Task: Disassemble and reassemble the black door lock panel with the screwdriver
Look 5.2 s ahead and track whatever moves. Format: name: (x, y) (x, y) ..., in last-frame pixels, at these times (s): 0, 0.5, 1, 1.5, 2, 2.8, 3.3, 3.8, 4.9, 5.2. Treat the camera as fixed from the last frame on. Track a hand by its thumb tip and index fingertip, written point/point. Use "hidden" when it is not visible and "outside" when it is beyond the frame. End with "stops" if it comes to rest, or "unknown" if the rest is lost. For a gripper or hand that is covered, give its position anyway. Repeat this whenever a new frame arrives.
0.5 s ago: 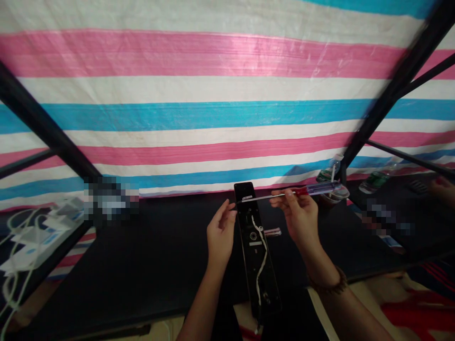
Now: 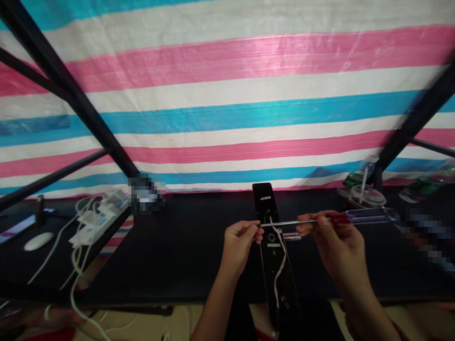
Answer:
screwdriver with purple and red handle: (326, 219) (326, 224) (297, 169) (294, 168) (289, 165) (282, 163) (283, 164) (281, 162) (328, 196) (355, 271)
left hand: (260, 224)/(260, 223) (262, 242)/(260, 226) (261, 187)/(252, 180) (260, 188)/(254, 180) (259, 188)/(253, 180) (258, 191)/(253, 180) (258, 191)/(253, 181) (257, 191)/(252, 181) (251, 191)/(248, 183) (248, 247)/(252, 243)
right hand: (318, 217)/(315, 218) (317, 220)/(313, 222) (288, 169)/(286, 172) (285, 168)/(283, 172) (278, 167)/(279, 170) (267, 168)/(272, 172) (267, 168)/(275, 174) (267, 170)/(274, 170) (320, 190)/(306, 192) (348, 267)/(340, 265)

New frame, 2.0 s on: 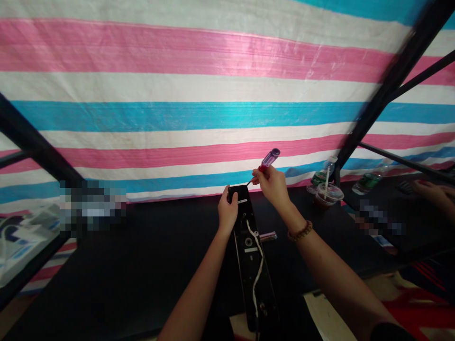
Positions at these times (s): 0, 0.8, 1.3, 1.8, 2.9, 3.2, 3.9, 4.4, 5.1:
screwdriver with purple and red handle: (264, 168) (257, 166) (258, 167) (257, 166) (300, 197) (326, 266) (305, 282) (310, 293) (287, 260)
left hand: (236, 192)/(230, 184) (235, 196)/(230, 185) (235, 196)/(229, 185) (234, 196)/(229, 185) (228, 196)/(225, 188) (225, 257)/(230, 252) (236, 277)/(237, 276) (235, 297)/(236, 298) (243, 259)/(236, 245)
right hand: (254, 170)/(255, 173) (243, 172)/(249, 176) (243, 172)/(251, 177) (243, 173)/(250, 173) (293, 191)/(281, 194) (319, 264)/(313, 261) (291, 280)/(280, 278) (295, 293)/(281, 294) (272, 253)/(264, 252)

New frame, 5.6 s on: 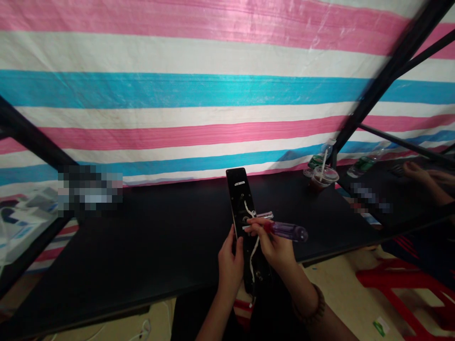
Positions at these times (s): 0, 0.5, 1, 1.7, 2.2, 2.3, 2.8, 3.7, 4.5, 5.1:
screwdriver with purple and red handle: (267, 226) (258, 216) (260, 212) (259, 208) (261, 215) (255, 214) (260, 212) (255, 216) (253, 211) (260, 219)
left hand: (240, 237)/(235, 224) (240, 238)/(235, 225) (242, 242)/(236, 225) (240, 231)/(232, 216) (239, 219)/(233, 211) stops
right hand: (254, 226)/(248, 226) (245, 219)/(243, 221) (246, 216)/(245, 212) (244, 213)/(245, 212) (247, 220)/(245, 216) (248, 222)/(243, 220) (248, 219)/(244, 219) (242, 221)/(242, 216) (244, 222)/(242, 215) (244, 220)/(243, 223)

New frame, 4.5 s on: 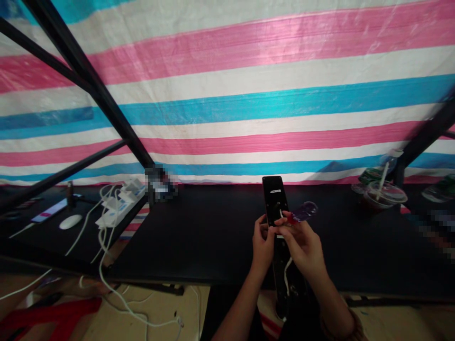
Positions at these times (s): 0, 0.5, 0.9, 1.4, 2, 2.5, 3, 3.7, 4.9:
screwdriver with purple and red handle: (291, 219) (298, 228) (293, 224) (302, 229) (324, 225) (305, 225) (301, 224) stops
right hand: (281, 228)/(279, 221) (281, 225)/(280, 228) (282, 228)/(280, 225) (286, 227)/(286, 232) (318, 222)/(315, 226) (302, 228)/(304, 226) stops

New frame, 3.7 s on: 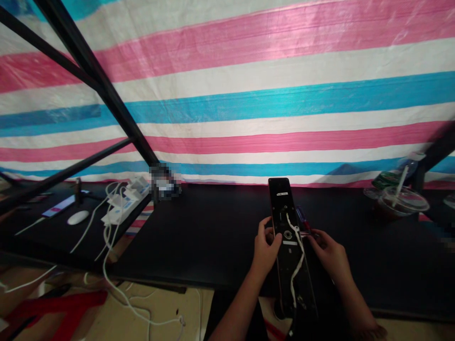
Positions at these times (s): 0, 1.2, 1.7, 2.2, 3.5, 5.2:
left hand: (280, 235)/(272, 220) (279, 234)/(272, 219) (204, 187)/(202, 186) unknown

